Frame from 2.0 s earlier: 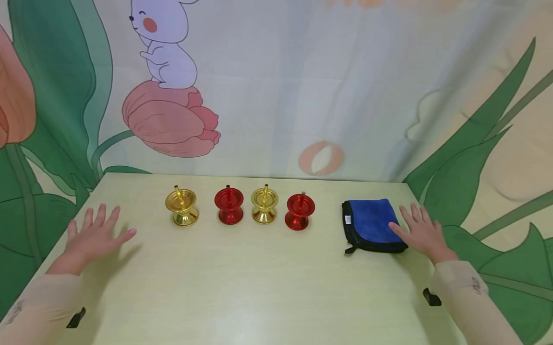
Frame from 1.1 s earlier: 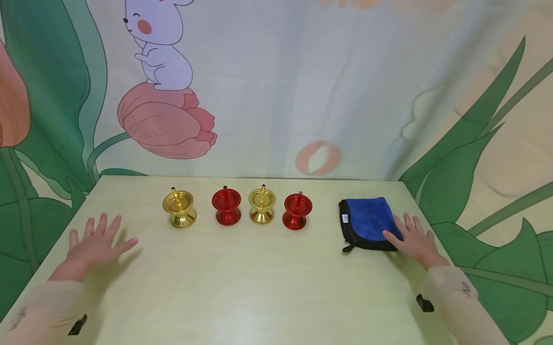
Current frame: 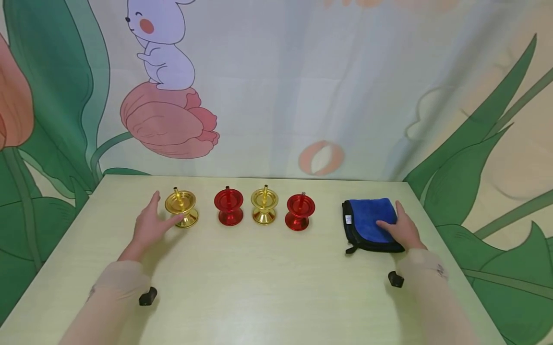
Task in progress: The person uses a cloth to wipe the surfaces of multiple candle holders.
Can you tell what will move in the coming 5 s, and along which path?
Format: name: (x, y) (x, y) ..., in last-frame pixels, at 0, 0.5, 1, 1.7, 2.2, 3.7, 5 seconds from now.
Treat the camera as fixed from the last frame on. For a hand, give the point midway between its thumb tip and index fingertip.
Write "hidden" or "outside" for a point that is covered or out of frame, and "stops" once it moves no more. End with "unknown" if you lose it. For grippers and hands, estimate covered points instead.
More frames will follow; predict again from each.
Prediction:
gold candle holder: (181, 207) (182, 206) (182, 207) (180, 209) (182, 209) (248, 232) (260, 230)
blue cloth with black trim: (372, 225) (372, 226) (371, 224) (372, 220) (374, 216) (311, 231) (301, 253)
left hand: (179, 199) (185, 199) (187, 200) (187, 200) (191, 200) (252, 229) (264, 228)
right hand: (379, 208) (382, 208) (380, 207) (375, 199) (372, 194) (304, 201) (279, 220)

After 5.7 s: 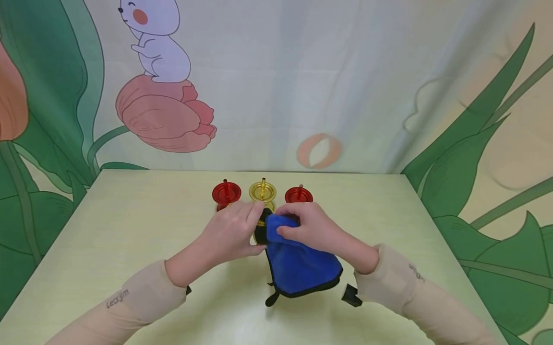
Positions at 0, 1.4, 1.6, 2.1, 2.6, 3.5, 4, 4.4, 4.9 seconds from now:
blue cloth with black trim: (300, 259) (297, 240) (288, 235) (291, 255) (293, 255) (292, 251) (291, 254) (292, 250) (293, 256)

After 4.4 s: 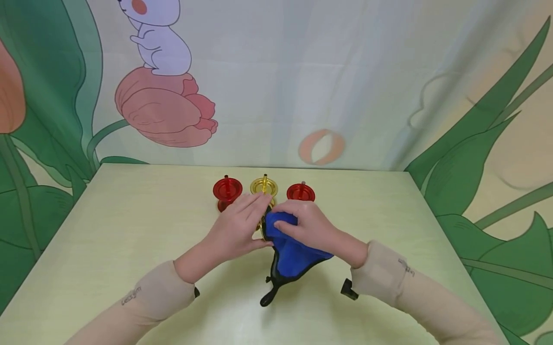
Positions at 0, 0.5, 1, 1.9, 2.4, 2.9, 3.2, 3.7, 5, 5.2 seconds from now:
gold candle holder: (262, 222) (259, 229) (258, 220) (261, 216) (261, 224) (263, 228) (266, 241) (269, 230) (269, 225) (270, 239)
blue cloth with black trim: (294, 249) (295, 255) (297, 241) (293, 242) (294, 248) (300, 253) (303, 260) (302, 255) (306, 254) (310, 258)
left hand: (272, 219) (273, 226) (267, 217) (271, 211) (274, 220) (272, 223) (275, 230) (272, 225) (276, 221) (277, 228)
right hand: (273, 217) (272, 223) (280, 204) (279, 203) (278, 209) (281, 211) (281, 218) (285, 210) (287, 210) (286, 217)

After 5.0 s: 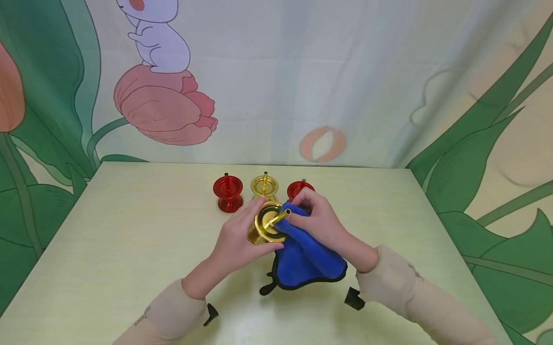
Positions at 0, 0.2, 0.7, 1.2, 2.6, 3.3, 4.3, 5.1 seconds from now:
gold candle holder: (269, 223) (270, 238) (273, 217) (271, 235) (266, 229) (261, 212) (262, 217) (267, 223)
blue cloth with black trim: (306, 252) (311, 256) (305, 247) (310, 253) (301, 230) (292, 234) (287, 245) (291, 251)
left hand: (276, 219) (277, 226) (276, 214) (277, 225) (268, 219) (261, 199) (261, 204) (268, 206)
right hand: (288, 209) (286, 215) (292, 202) (288, 214) (297, 198) (290, 208) (282, 211) (285, 209)

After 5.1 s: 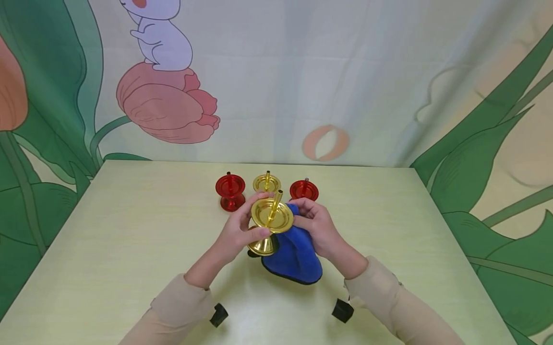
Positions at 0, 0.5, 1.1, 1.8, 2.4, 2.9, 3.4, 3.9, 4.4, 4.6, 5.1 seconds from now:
gold candle holder: (270, 222) (270, 224) (273, 219) (275, 219) (274, 231) (273, 217) (272, 225) (256, 230) (211, 195) (199, 188) (187, 185)
blue cloth with black trim: (294, 251) (297, 251) (299, 246) (302, 245) (304, 254) (300, 245) (302, 247) (302, 250) (315, 251) stops
left hand: (271, 205) (268, 205) (268, 206) (267, 206) (272, 215) (271, 207) (272, 212) (257, 212) (212, 184) (202, 179) (191, 177)
right hand: (287, 208) (291, 210) (292, 208) (295, 208) (291, 213) (292, 209) (291, 214) (289, 217) (305, 218) stops

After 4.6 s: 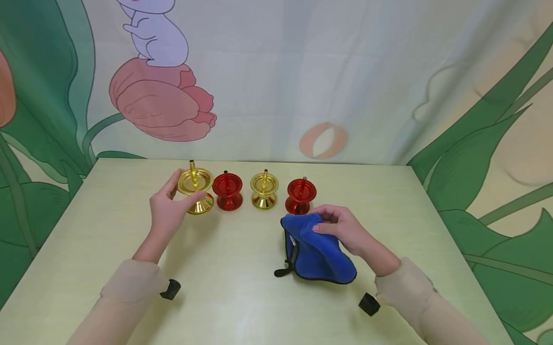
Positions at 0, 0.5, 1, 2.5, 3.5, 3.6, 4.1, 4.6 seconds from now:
gold candle holder: (196, 188) (183, 185) (183, 190) (178, 190) stops
red candle holder: (228, 191) (228, 191) (228, 191) (228, 191) (229, 190) (229, 190) (233, 193) (254, 205)
blue cloth with black trim: (317, 251) (317, 251) (317, 252) (321, 249) (327, 244) (327, 244) (324, 241) (322, 234)
left hand: (199, 178) (187, 176) (188, 180) (210, 176) (231, 182) (232, 181) (238, 183) (260, 197)
right hand: (307, 217) (307, 218) (308, 219) (314, 216) (321, 212) (321, 211) (323, 207) (321, 201)

